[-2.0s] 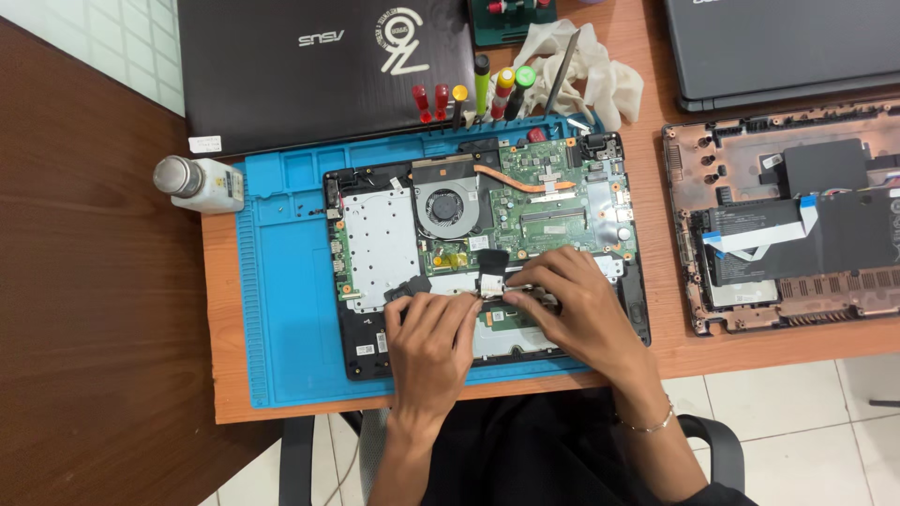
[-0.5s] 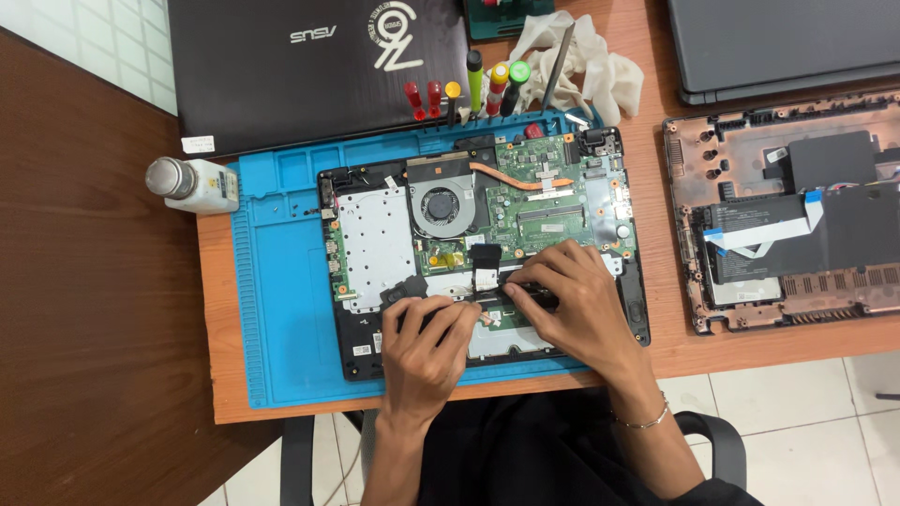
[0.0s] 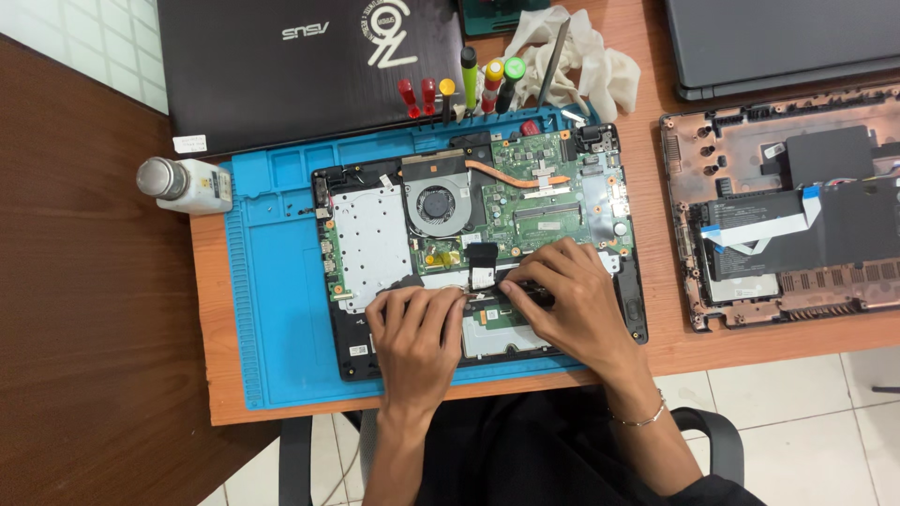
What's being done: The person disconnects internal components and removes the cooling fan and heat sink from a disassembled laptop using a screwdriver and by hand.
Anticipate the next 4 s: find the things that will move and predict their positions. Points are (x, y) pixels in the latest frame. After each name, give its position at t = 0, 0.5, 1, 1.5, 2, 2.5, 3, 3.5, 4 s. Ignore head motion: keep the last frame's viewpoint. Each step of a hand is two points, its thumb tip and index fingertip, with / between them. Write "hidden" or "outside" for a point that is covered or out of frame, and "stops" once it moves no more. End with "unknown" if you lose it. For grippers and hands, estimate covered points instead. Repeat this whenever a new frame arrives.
left hand: (462, 300)/(456, 292) (468, 314)/(464, 307) (474, 302)/(467, 296) (469, 308)/(463, 301) (477, 310)/(471, 309) (485, 319)/(481, 313) (489, 313)/(481, 306) (506, 324)/(501, 312) (500, 310)/(495, 305)
right hand: (505, 288)/(513, 280) (506, 285)/(514, 279) (506, 286)/(515, 280) (506, 286)/(515, 280) (506, 287)/(515, 281) (518, 305)/(520, 279) (539, 289)/(543, 278) (533, 279)/(538, 267) (531, 294)/(534, 279)

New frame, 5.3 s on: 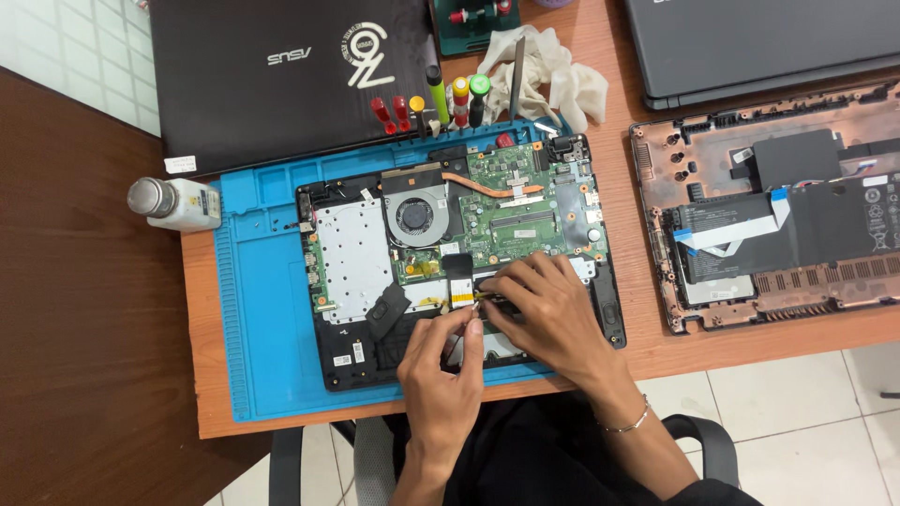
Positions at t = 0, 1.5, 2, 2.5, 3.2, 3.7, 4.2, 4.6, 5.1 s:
left hand: (475, 324)/(470, 312) (485, 332)/(482, 326) (531, 355)/(506, 330) (598, 353)/(591, 337) (596, 350)/(594, 334) (578, 348)/(593, 328) (585, 346)/(592, 317) (589, 347)/(599, 321) (614, 350)/(616, 336)
right hand: (488, 306)/(492, 287) (594, 308)/(613, 259) (643, 282)/(610, 252) (651, 273)/(615, 249) (651, 272)/(614, 253) (623, 324)/(622, 281) (620, 335)/(627, 283) (610, 348)/(617, 286) (616, 347)/(631, 303)

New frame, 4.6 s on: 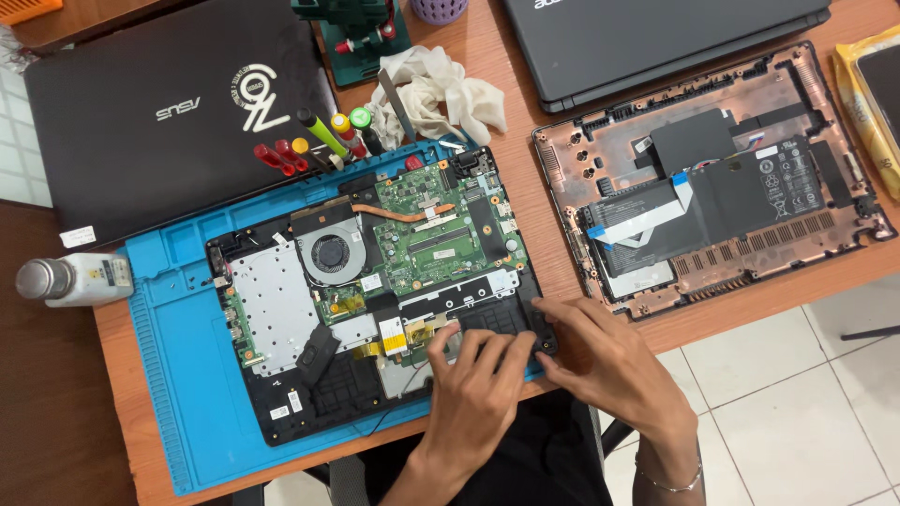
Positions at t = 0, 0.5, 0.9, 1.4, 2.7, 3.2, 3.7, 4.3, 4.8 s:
black speaker module: (537, 319) (537, 319) (537, 319) (537, 319) (529, 328) (524, 318) (511, 289) (492, 284) (483, 281)
left hand: (522, 362)/(526, 336) (542, 364)/(541, 350) (521, 351)/(526, 336) (546, 376)/(542, 373) (529, 383)/(531, 371) (515, 375)/(517, 361) (472, 379)/(466, 366) (398, 363)/(388, 346) (387, 368)/(374, 354)
right hand: (541, 361)/(539, 299) (550, 357)/(556, 313) (578, 335)/(560, 294) (580, 331)/(559, 290) (540, 326)/(524, 283) (540, 314)/(531, 273) (504, 309)/(507, 258) (489, 300)/(488, 260) (482, 294)/(486, 256)

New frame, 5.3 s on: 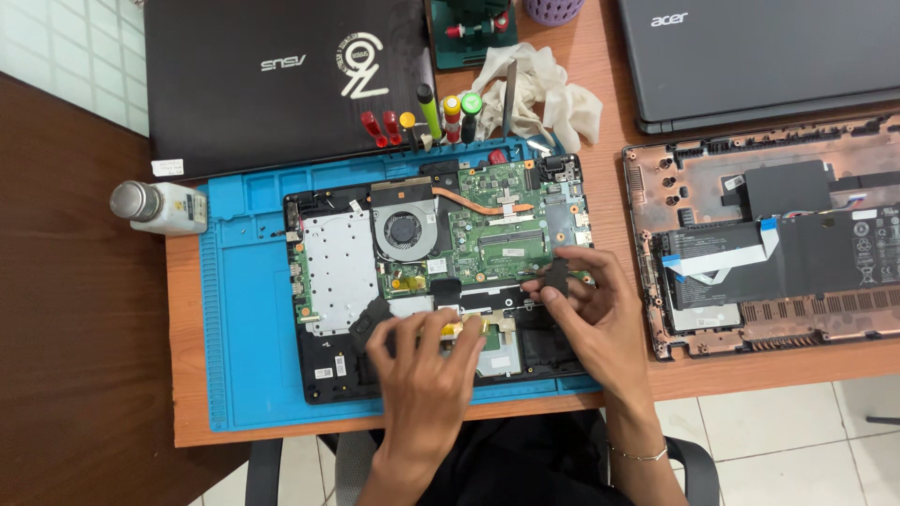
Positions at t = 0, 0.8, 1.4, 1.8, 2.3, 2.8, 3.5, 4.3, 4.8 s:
black speaker module: (555, 280) (554, 303) (546, 297) (547, 299) (547, 302) (559, 334) (537, 348) (528, 358) (515, 369)
left hand: (478, 344)/(472, 320) (489, 314)/(483, 313) (489, 315)/(482, 312) (477, 343)/(474, 317) (472, 316)/(466, 309) (472, 309)/(465, 306) (471, 310)/(464, 307) (467, 319)/(461, 310) (452, 321)/(454, 312)
right hand: (545, 291)/(558, 249) (519, 319)/(531, 256) (515, 305)/(531, 247) (512, 308)/(527, 250) (514, 304)/(528, 251) (518, 328)/(532, 282) (504, 341)/(498, 329) (499, 361)/(498, 351) (491, 375)/(490, 362)

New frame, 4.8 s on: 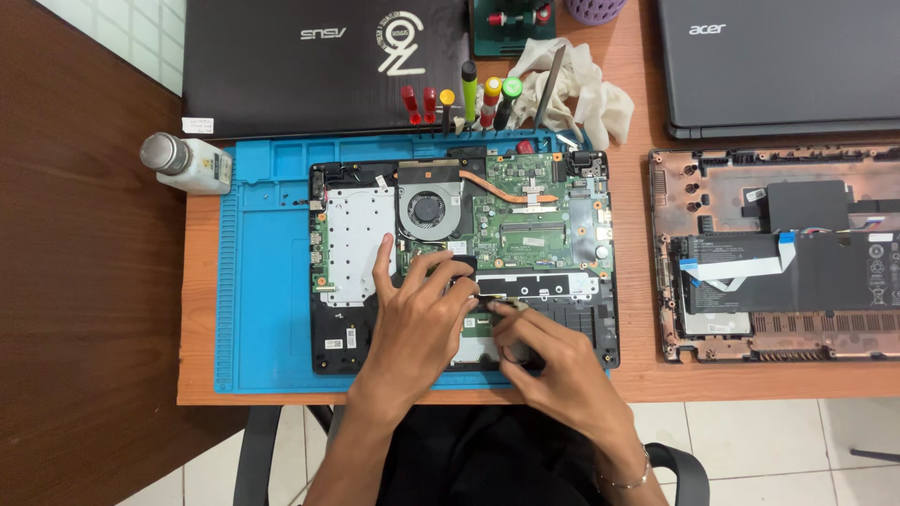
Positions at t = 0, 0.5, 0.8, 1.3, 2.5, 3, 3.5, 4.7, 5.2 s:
black speaker module: (371, 309) (371, 309) (371, 309) (371, 309) (389, 298) (368, 293) (425, 289) (579, 265) (732, 259)
black speaker module: (527, 357) (526, 358) (524, 359) (525, 375) (546, 369) (537, 340) (528, 318) (635, 291) (759, 290)
left hand: (469, 303)/(472, 295) (471, 301)/(472, 295) (470, 302)/(472, 296) (468, 303)/(469, 295) (389, 314)/(374, 282) (376, 309)/(360, 274) (426, 304)/(412, 273) (591, 276)/(582, 262) (764, 263)/(748, 250)
right hand: (503, 360)/(504, 347) (503, 358)/(507, 349) (500, 357)/(501, 346) (501, 373)/(504, 368) (498, 384)/(503, 371) (531, 328)/(502, 336) (530, 285)/(516, 264) (692, 275)/(683, 229) (804, 303)/(817, 276)

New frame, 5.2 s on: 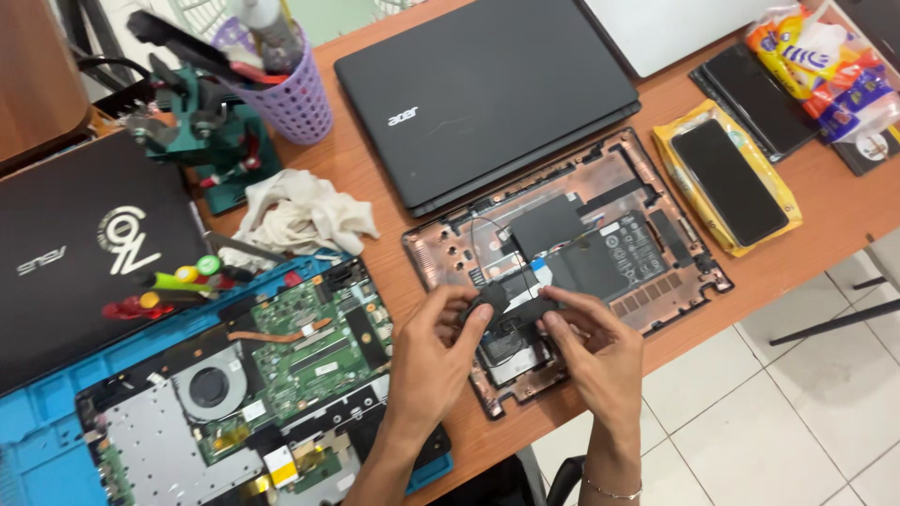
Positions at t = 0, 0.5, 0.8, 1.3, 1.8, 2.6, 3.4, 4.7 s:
black speaker module: (487, 302) (509, 282) stops
black speaker module: (527, 313) (543, 289) (538, 293) (530, 292) stops
left hand: (487, 310)/(479, 299) (512, 283)/(496, 274) (511, 288)/(495, 270) (458, 307)/(450, 289) (281, 394)/(286, 379) (276, 470)/(260, 447) (298, 497)/(249, 447) (278, 473)/(268, 462)
right hand: (549, 317)/(550, 289) (563, 290)/(566, 266) (563, 289)/(566, 265) (548, 300)/(556, 275) (384, 363)/(375, 325) (328, 437)/(311, 398) (320, 466)/(306, 441) (332, 433)/(327, 425)

